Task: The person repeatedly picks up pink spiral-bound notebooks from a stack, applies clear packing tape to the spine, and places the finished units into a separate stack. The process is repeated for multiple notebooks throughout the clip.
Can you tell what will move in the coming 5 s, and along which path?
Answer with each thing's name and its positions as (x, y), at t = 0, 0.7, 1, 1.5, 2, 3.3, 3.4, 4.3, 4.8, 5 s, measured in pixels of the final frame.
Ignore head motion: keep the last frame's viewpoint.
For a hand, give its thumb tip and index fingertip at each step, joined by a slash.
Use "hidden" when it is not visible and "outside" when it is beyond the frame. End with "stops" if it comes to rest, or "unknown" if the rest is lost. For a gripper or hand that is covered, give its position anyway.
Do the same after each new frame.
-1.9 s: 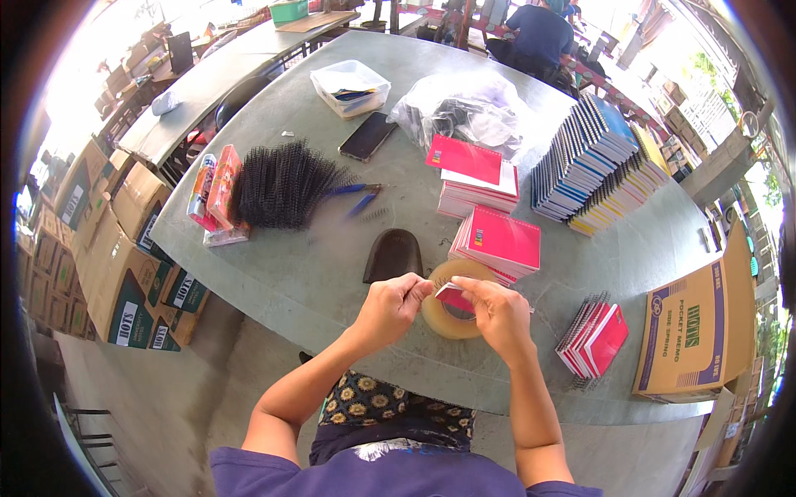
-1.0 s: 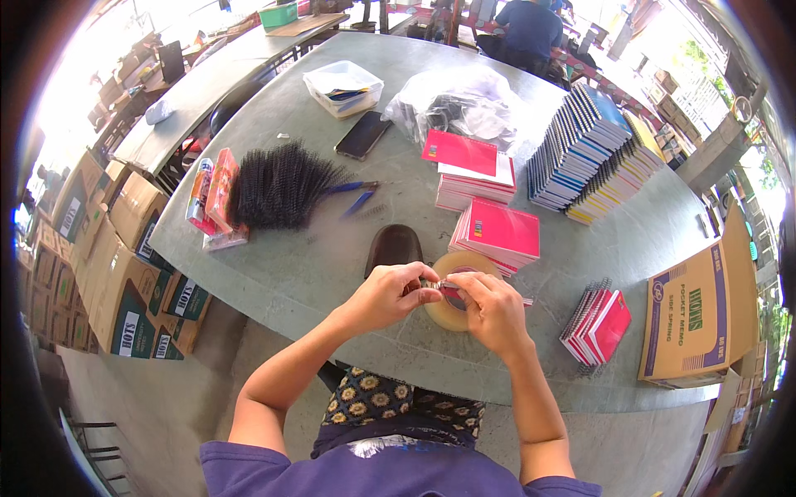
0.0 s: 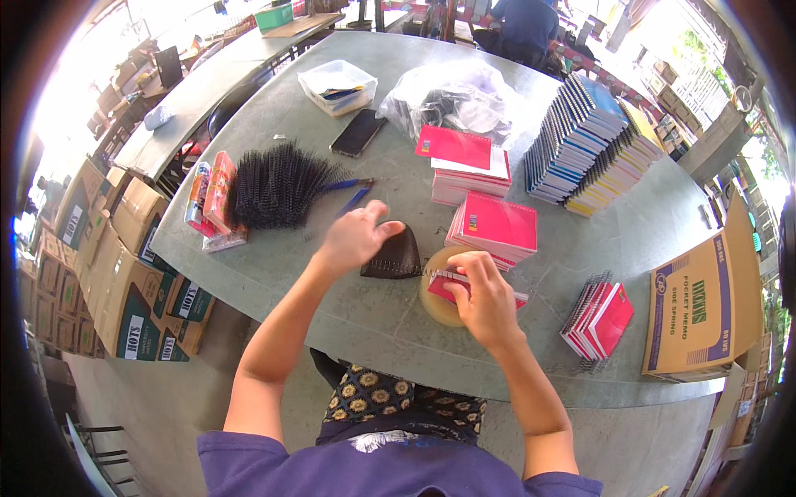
pink pocket notebook: (463, 288) (474, 287) (471, 293) (467, 287) (447, 290) (456, 293) (454, 290) (469, 297) (463, 291) (485, 300)
dark brown rounded pad: (394, 253) (420, 275) (428, 298) (403, 333) (387, 333) (399, 345) (398, 348) (437, 321) (444, 343) (465, 313)
black spiral binding coil: (408, 270) (401, 251) (397, 242) hidden hidden (369, 273) (367, 275) (453, 284) (464, 279) (483, 288)
left hand: (400, 249)/(392, 220) (414, 274)/(425, 257) (420, 292)/(431, 273) (412, 309)/(406, 292) (428, 286)/(432, 269) (440, 299)/(432, 288) (429, 305)/(423, 292) (430, 299)/(440, 287) (450, 313)/(460, 300) (462, 290)/(471, 275)
right hand: (448, 284)/(453, 264) (477, 289)/(475, 276) (476, 293)/(476, 285) (489, 284)/(487, 268) (463, 277)/(459, 266) (451, 284)/(456, 270) (451, 285)/(457, 272) (478, 294)/(477, 287) (479, 300)/(479, 282) (479, 309)/(478, 290)

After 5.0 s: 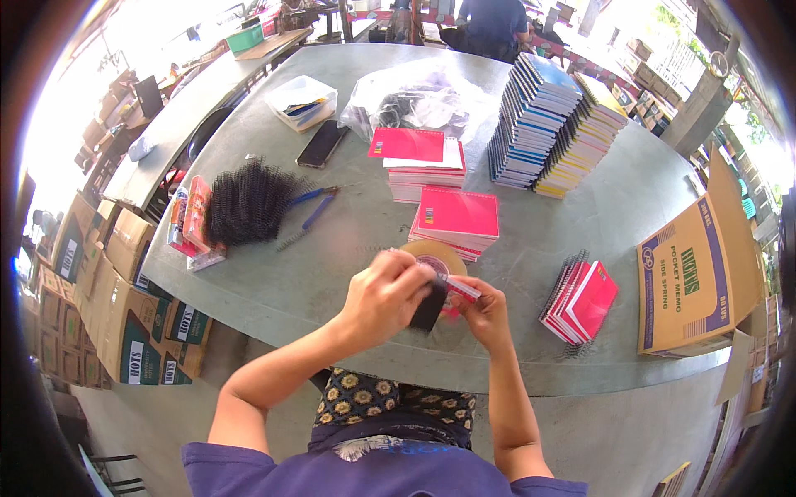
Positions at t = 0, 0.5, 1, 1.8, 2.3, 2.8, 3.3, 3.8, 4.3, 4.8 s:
pink pocket notebook: (453, 292) (432, 278) (425, 282) (444, 295) (423, 293) (399, 285) (597, 298) (581, 298) stops
dark brown rounded pad: (427, 306) (431, 330) (424, 350) (333, 298) stops
black spiral binding coil: (445, 280) (430, 273) (428, 273) (444, 287) (436, 288) (403, 276) (579, 286) (564, 285) (567, 291) (567, 291)
left hand: (420, 282)/(424, 266) (431, 294)/(439, 280) (432, 319)/(439, 305) (434, 295)/(440, 269) (452, 307)/(458, 287) (458, 312)/(464, 303) (467, 316)/(480, 300) (564, 287)/(551, 278) (464, 240)/(458, 231) (460, 223)/(457, 217)
right hand: (448, 301)/(445, 283) (452, 296)/(445, 280) (452, 299)/(443, 279) (451, 301)/(449, 278) (461, 305)/(461, 297) (459, 309)/(459, 293) (570, 321)/(578, 307) (604, 293)/(608, 285) (624, 334)/(639, 303) (547, 297)/(582, 258)

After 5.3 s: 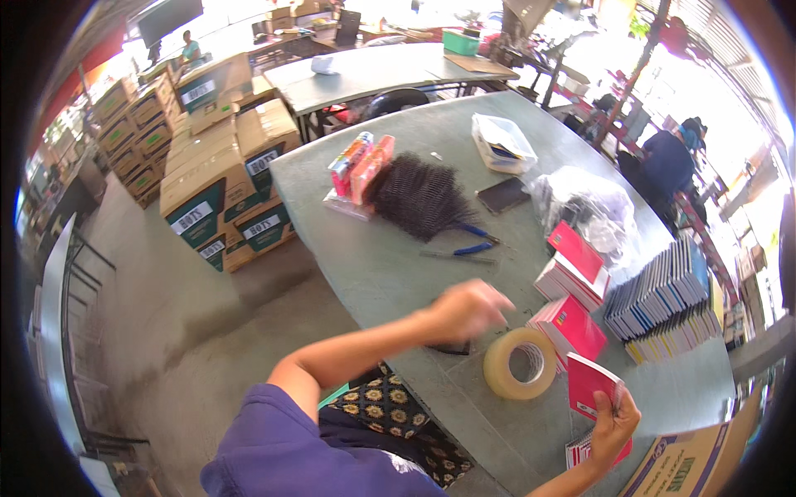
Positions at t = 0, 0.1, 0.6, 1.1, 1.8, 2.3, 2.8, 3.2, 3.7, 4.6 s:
pink pocket notebook: (593, 388) (562, 376) (527, 350) (516, 350) (520, 349) (519, 345) (524, 341) (535, 358) (536, 374) (531, 366)
dark brown rounded pad: (448, 342) (448, 342) (448, 342) (448, 342) (448, 342) (448, 342) (461, 341) (495, 348) (516, 364) (519, 402)
black spiral binding coil: (458, 257) (458, 257) (440, 246) (483, 319) (501, 329) (505, 321) (498, 307) (514, 320) (533, 359) (535, 364)
left hand: (489, 317)/(504, 308) (446, 267)/(454, 263) (459, 231)/(469, 226) (489, 315)/(503, 304) (497, 334)/(501, 325) (500, 327)/(501, 316) (478, 334)/(478, 312) (485, 344)/(514, 328) (508, 349)/(529, 341) (535, 379)/(557, 372)
right hand: (590, 388)/(595, 381) (566, 378)/(571, 370) (530, 350)/(538, 342) (522, 349)/(522, 346) (519, 345)/(518, 335) (513, 339)/(522, 331) (521, 339)/(536, 330) (541, 367)/(545, 356) (538, 379)/(542, 368) (524, 387)/(530, 371)

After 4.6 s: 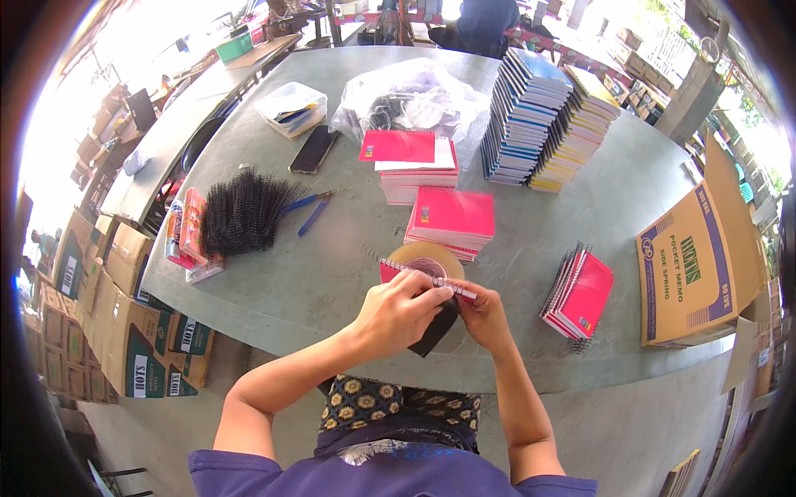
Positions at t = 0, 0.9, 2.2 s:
pink pocket notebook: (433, 282) (440, 291) (611, 280)
dark brown rounded pad: (435, 328) (338, 306) (338, 306)
black spiral binding coil: (432, 278) (446, 284) (639, 289)
left hand: (433, 297)/(444, 277) (437, 292)/(447, 277) (474, 340)/(487, 316)
right hand: (446, 303)/(439, 285) (448, 299)/(444, 289) (615, 287)/(616, 273)

